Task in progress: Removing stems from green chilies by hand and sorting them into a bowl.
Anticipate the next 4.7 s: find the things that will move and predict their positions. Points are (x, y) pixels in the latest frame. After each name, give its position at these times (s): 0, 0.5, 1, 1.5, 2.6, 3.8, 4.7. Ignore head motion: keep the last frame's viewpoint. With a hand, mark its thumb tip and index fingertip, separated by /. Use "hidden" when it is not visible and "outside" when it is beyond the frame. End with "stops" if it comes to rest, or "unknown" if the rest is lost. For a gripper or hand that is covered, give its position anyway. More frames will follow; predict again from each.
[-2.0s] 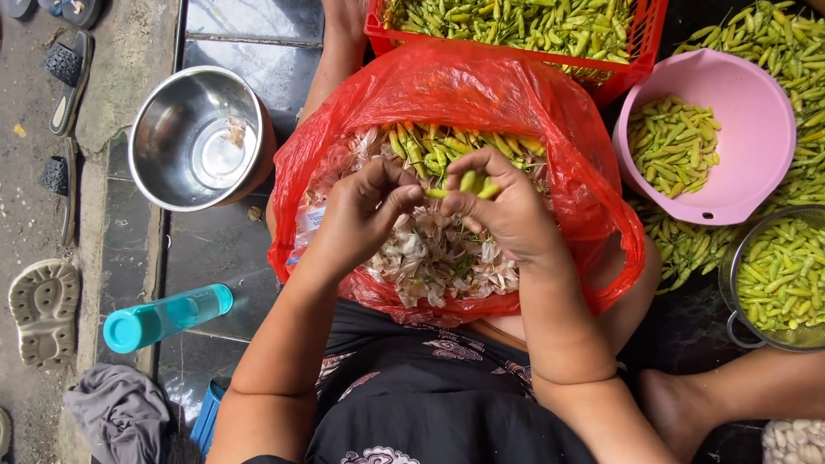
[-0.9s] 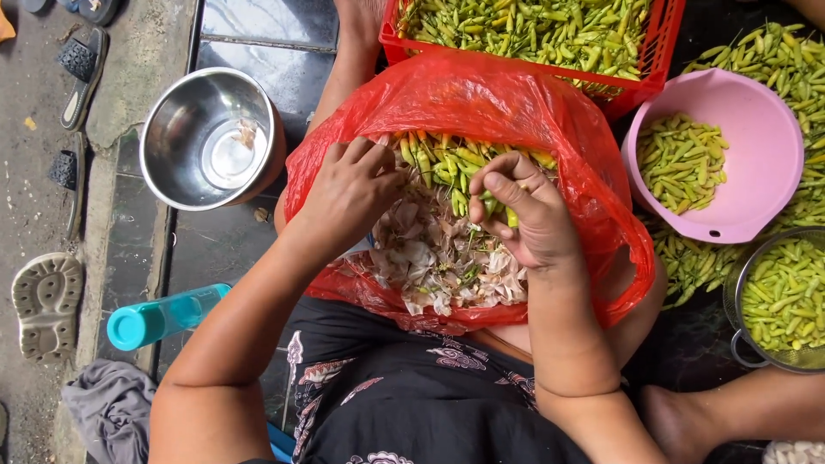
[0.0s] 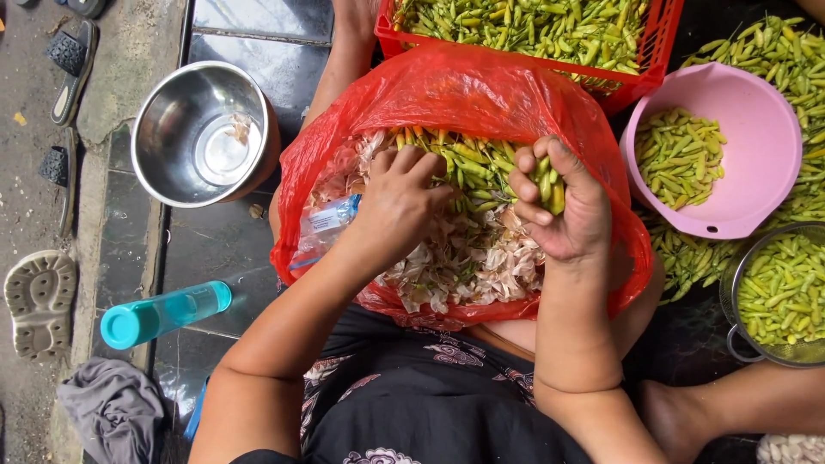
handful of green chilies: (549, 184) (536, 190) (492, 189) (544, 196) (494, 192) (506, 192) (512, 186)
left hand: (446, 193)/(445, 197) (458, 205)/(459, 191) (460, 189)/(455, 183) (426, 179)/(428, 162) (451, 199)/(448, 201) (452, 173)/(441, 165) (440, 181)/(442, 159)
right hand: (556, 143)/(542, 150) (538, 152)/(532, 152) (464, 192)/(467, 182) (541, 164)/(532, 156) (470, 185)/(466, 175) (499, 158)/(493, 152) (492, 186)/(483, 155)

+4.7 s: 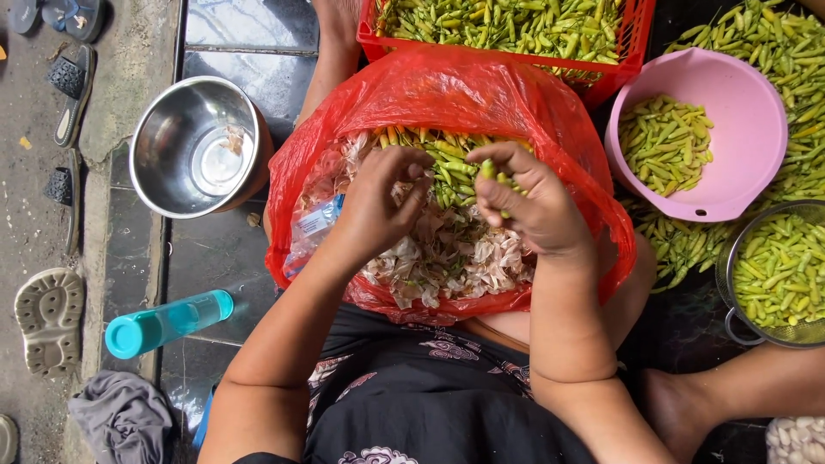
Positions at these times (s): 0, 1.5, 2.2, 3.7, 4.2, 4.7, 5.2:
handful of green chilies: (496, 183) (495, 179) (496, 177) (487, 190) (524, 185) (496, 182) (526, 184)
left hand: (427, 181)/(428, 160) (450, 205)/(445, 197) (455, 214)/(464, 170) (456, 202)/(449, 203) (458, 187)/(465, 190) (461, 198)/(464, 183) (454, 213)/(459, 194)
right hand: (476, 183)/(466, 154) (467, 182)/(466, 167) (470, 184)/(465, 180) (471, 183)/(464, 182) (526, 146)/(515, 160) (477, 176)/(471, 162) (522, 159)/(514, 157)

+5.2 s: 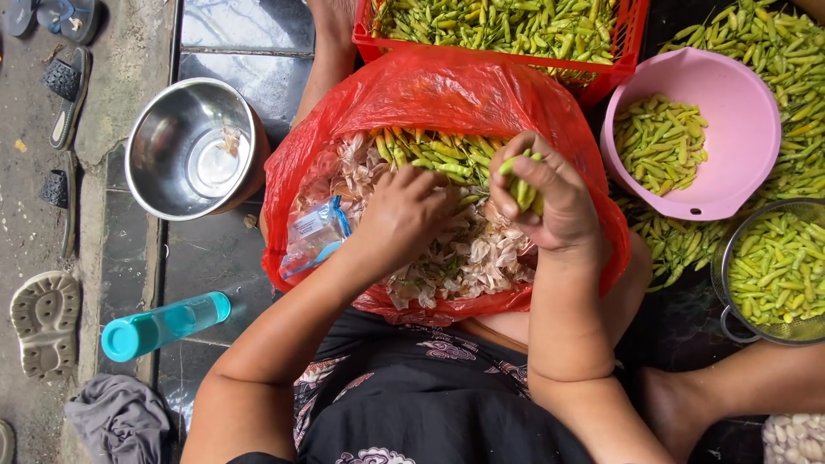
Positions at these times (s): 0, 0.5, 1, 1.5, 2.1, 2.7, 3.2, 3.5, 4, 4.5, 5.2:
handful of green chilies: (523, 184) (534, 183) (508, 178) (504, 187) (507, 193) (553, 183) (549, 185) (542, 187) (499, 193) (503, 203) hidden
left hand: (452, 213)/(457, 194) (452, 204)/(449, 198) (462, 200)/(458, 179) (451, 211)/(445, 208) (445, 203)/(447, 217) (464, 205)/(466, 200) (469, 220)/(467, 208) (460, 212)/(466, 192) (442, 190)/(442, 191) (434, 191)/(438, 199) (487, 214)/(482, 200)
right hand: (519, 159)/(511, 157) (537, 152)/(529, 147) (473, 180)/(476, 160) (468, 189)/(471, 177) (484, 183)/(480, 177) (564, 141)/(552, 154) (557, 145)/(545, 156) (538, 158)/(530, 155) (464, 211)/(469, 190) (471, 217)/(471, 212) (705, 119)/(728, 101)

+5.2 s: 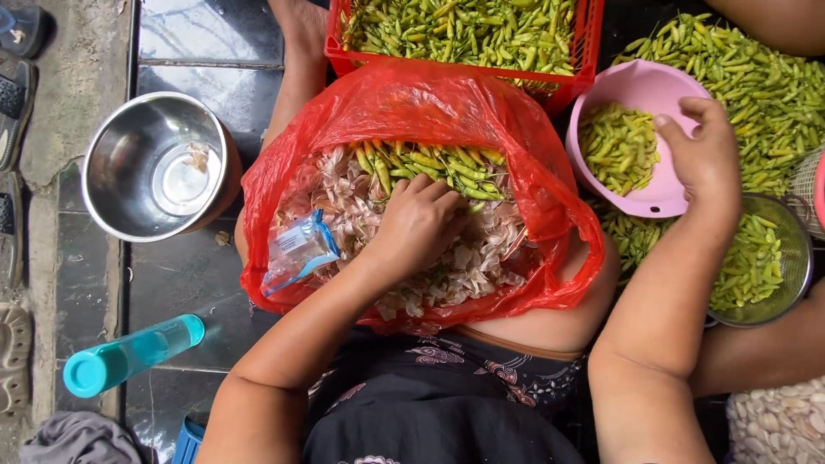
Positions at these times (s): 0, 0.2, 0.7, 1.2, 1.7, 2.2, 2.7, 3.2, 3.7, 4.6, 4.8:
small bunch of green chilies: hidden (481, 196) (467, 203) (497, 181) (473, 199) (490, 182) (549, 152) (468, 189) (470, 185) (464, 202) (465, 201)
left hand: (467, 215)/(461, 201) (463, 205)/(463, 197) (459, 209)/(449, 211) (436, 214)/(444, 209) (440, 194)/(423, 202) (433, 193)/(430, 203) (473, 200)/(466, 197) (455, 205)/(443, 187) (434, 225)/(427, 231) (424, 191)/(416, 197) (421, 193)/(416, 203)
right hand: (661, 119)/(679, 102) (674, 118)/(693, 94) (474, 194)/(471, 194) (504, 165)/(496, 156) (436, 222)/(433, 190) (477, 181)/(471, 180) (548, 150)/(540, 133) (462, 189)/(461, 179) (473, 173)/(458, 173) (430, 211)/(434, 189) (432, 211)/(432, 197)

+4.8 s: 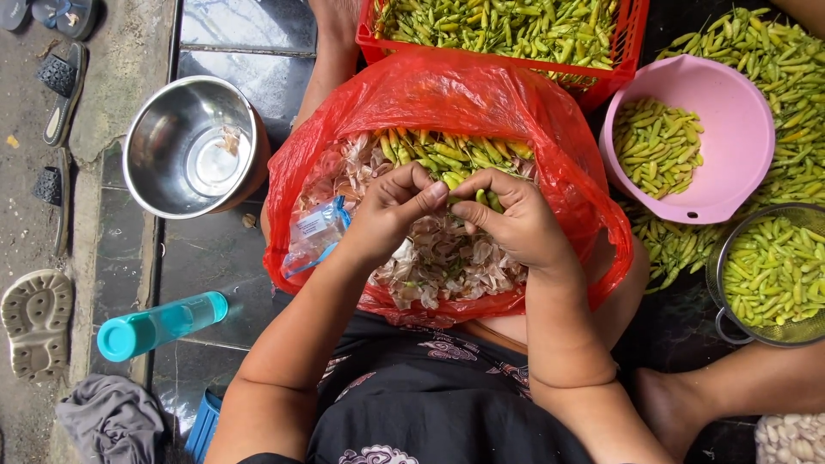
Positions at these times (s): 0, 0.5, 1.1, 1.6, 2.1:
small bunch of green chilies: (487, 198) (508, 182) (516, 188) (501, 198) (486, 195)
left hand: (442, 187)/(437, 198) (443, 205)/(441, 187) (420, 178)/(399, 182) (403, 166)/(385, 171) (414, 202)/(408, 199)
right hand: (453, 206)/(453, 192) (482, 180)/(481, 171) (511, 181)/(506, 163) (493, 174)/(486, 168) (472, 177)/(466, 166)

